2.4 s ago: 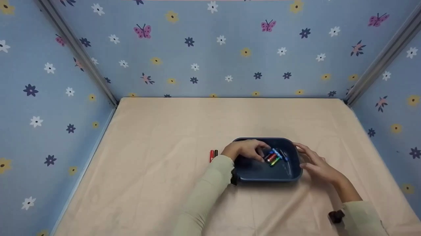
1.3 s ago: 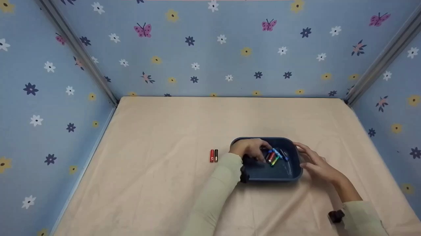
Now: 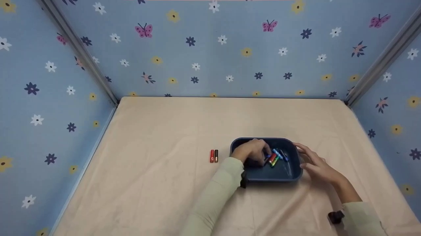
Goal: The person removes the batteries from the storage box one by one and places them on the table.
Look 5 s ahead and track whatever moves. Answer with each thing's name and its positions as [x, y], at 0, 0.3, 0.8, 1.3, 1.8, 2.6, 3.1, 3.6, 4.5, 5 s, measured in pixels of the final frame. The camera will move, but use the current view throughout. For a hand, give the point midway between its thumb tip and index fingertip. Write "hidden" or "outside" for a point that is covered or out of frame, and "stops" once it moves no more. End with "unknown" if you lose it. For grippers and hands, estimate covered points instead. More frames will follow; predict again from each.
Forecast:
black and blue battery: [267, 159] [267, 158] [265, 159] [262, 156] [251, 149] [229, 146] [214, 147] [209, 150] [208, 156] [209, 156]
left hand: [262, 156] [261, 157] [260, 157] [256, 153] [245, 147] [223, 142] [208, 145] [202, 148] [203, 153] [204, 154]

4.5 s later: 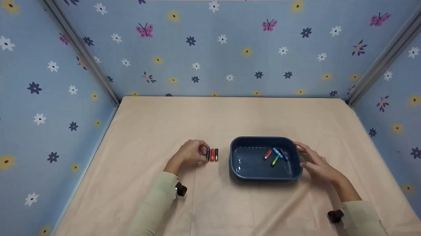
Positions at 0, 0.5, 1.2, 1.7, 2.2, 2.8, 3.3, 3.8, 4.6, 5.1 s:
left hand: [203, 152] [204, 153] [205, 152] [206, 145] [211, 135] [225, 136] [238, 137] [250, 140] [260, 148] [261, 148]

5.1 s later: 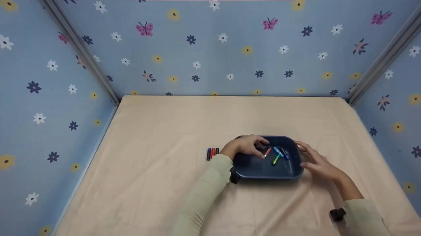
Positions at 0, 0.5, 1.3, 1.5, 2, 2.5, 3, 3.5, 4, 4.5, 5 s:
red battery: [268, 152] [268, 152] [271, 154] [270, 155] [270, 156] [269, 156] [268, 155] [273, 151] [270, 148] [263, 143] [253, 138]
left hand: [262, 147] [265, 149] [267, 152] [266, 153] [265, 154] [265, 154] [264, 154] [269, 150] [265, 147] [257, 141] [248, 137]

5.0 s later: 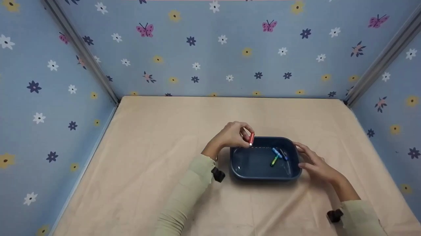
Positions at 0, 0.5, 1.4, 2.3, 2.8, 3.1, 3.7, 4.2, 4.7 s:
red battery: [252, 139] [239, 139] [210, 146] [204, 150] [203, 154] stops
left hand: [247, 137] [233, 137] [206, 143] [199, 149] [198, 151] [199, 152] [201, 152] [203, 142] [210, 138]

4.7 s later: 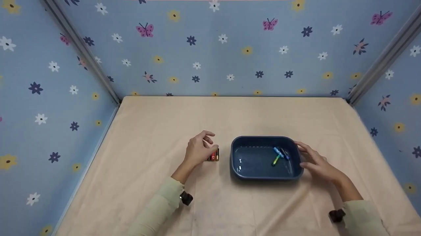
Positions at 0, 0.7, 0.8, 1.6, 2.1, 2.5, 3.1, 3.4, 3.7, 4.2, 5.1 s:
left hand: [211, 138] [232, 139] [234, 139] [256, 145] [262, 153] [265, 152] [271, 154] [274, 155] [273, 157] [274, 159] [271, 159]

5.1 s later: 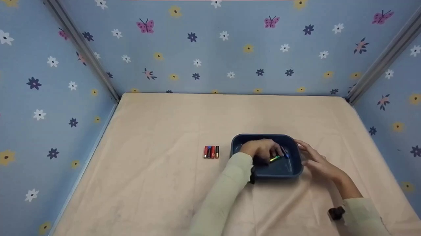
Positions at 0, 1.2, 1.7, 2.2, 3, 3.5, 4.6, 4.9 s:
green and yellow battery: [275, 158] [276, 151] [273, 151] [268, 148] [251, 140] [233, 136] [206, 142] [205, 145]
left hand: [270, 157] [270, 149] [268, 149] [264, 147] [247, 137] [230, 135] [203, 141] [201, 143]

